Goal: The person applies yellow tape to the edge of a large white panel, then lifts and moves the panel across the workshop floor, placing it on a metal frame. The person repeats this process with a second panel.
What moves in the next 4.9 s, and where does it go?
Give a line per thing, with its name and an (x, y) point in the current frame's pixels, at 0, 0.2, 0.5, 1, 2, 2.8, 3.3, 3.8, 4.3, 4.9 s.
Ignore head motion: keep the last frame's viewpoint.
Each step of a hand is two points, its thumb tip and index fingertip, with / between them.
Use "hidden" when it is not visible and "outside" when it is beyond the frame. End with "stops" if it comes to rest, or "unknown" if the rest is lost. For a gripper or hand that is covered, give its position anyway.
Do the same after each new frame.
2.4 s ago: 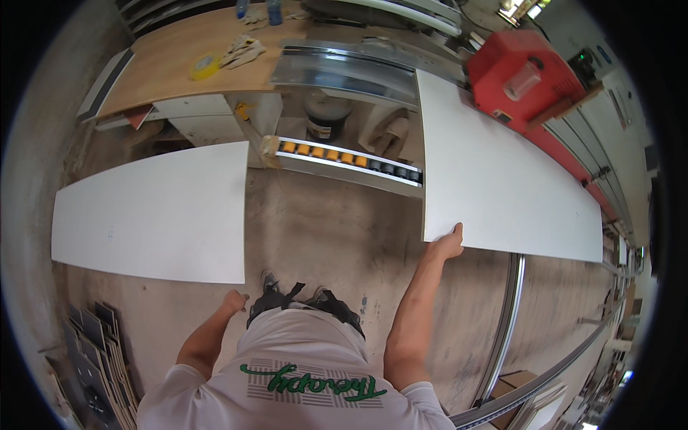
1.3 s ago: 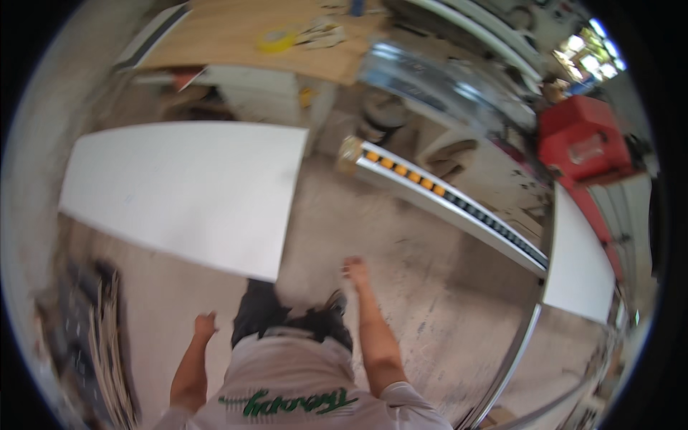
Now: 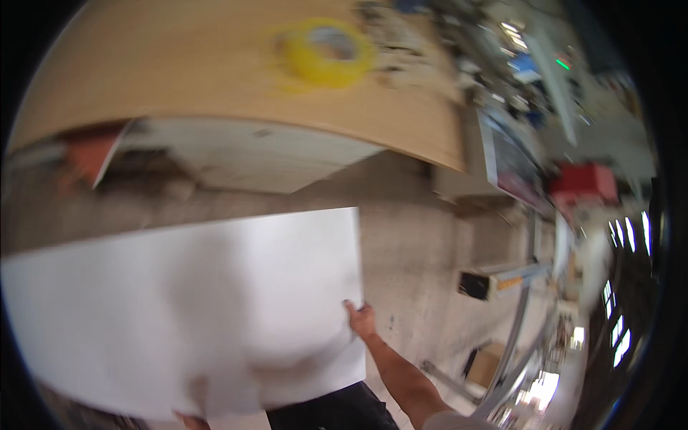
large white panel with small label: (188, 317) (148, 333) (158, 392) (187, 404) outside outside (512, 390) (491, 271) (553, 286) (520, 236)
left hand: (172, 394)/(186, 395) (172, 403)/(189, 396) (174, 407)/(198, 409) (176, 419)/(196, 426) outside outside (218, 413)/(218, 389) (322, 396)/(313, 368) (173, 387)/(175, 355) (233, 427)/(222, 398)
right hand: (348, 302)/(353, 304) (358, 293)/(359, 291) (368, 303)/(368, 301) (358, 345)/(360, 344) (494, 422)/(493, 402) (500, 357)/(499, 352) (530, 286)/(525, 284) (504, 330)/(501, 336) (508, 314)/(506, 313) (523, 309)/(519, 307)

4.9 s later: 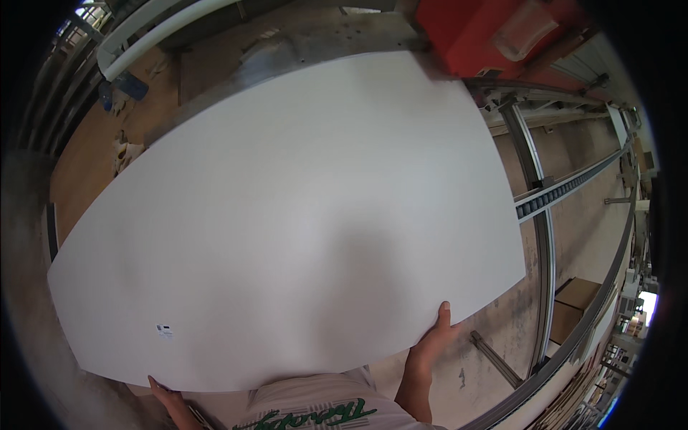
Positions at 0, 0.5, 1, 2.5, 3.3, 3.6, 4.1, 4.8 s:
large white panel with small label: (274, 220) (329, 205) (328, 234) (405, 195) (411, 222) (429, 209) (500, 212) (551, 196)
left hand: (147, 373)/(153, 364) (174, 375)/(179, 366) (238, 351)/(250, 346) (198, 340)/(209, 334) (242, 355)/(265, 357) (264, 354)/(287, 359) (349, 332)/(361, 345) (264, 356)/(268, 369)
right hand: (446, 302)/(454, 294) (506, 266)/(504, 263) (540, 224)/(534, 226) (488, 252)/(490, 252) (309, 340)/(325, 322) (322, 335)/(342, 318) (416, 293)/(429, 281) (462, 252)/(466, 257)

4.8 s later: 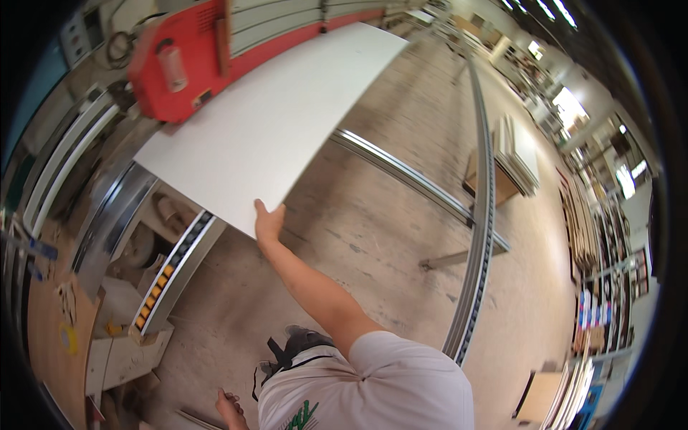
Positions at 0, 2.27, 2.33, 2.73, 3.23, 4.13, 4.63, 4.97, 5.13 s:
wooden cart with light wood-grain top: hidden outside outside outside outside (561, 332) (575, 266) (573, 228) (571, 213)
left hand: (219, 386)/(230, 395) outside outside outside/(357, 424) (397, 410)/(385, 401) (500, 320)/(488, 322) (524, 266)/(516, 271) (531, 231)/(525, 236) (533, 218)/(527, 223)
right hand: (259, 200)/(275, 203) (200, 429)/(200, 420) (206, 428)/(204, 420) outside outside (511, 374)/(505, 379) (543, 307)/(539, 312) (551, 268)/(548, 274) (553, 252)/(550, 256)

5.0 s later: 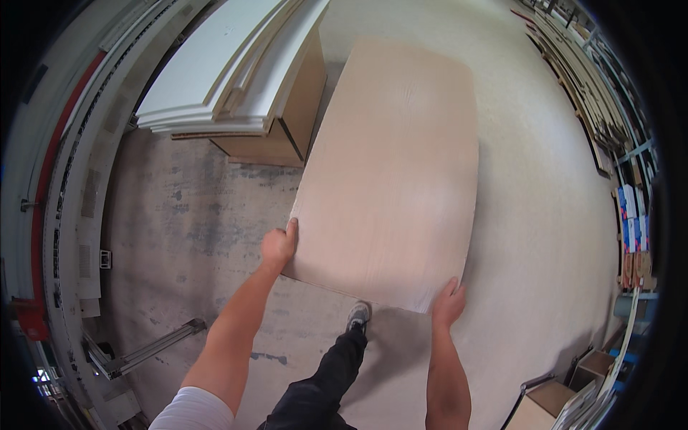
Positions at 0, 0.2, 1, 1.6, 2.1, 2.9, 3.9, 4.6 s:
wooden cart with light wood-grain top: (392, 167) (401, 114) outside outside outside outside outside outside
left hand: (294, 220)/(285, 241) (316, 158)/(306, 184) (369, 14)/(367, 26) outside outside outside outside outside
right hand: (456, 281)/(454, 293) (471, 207)/(471, 219) (457, 27)/(462, 34) outside outside outside outside outside

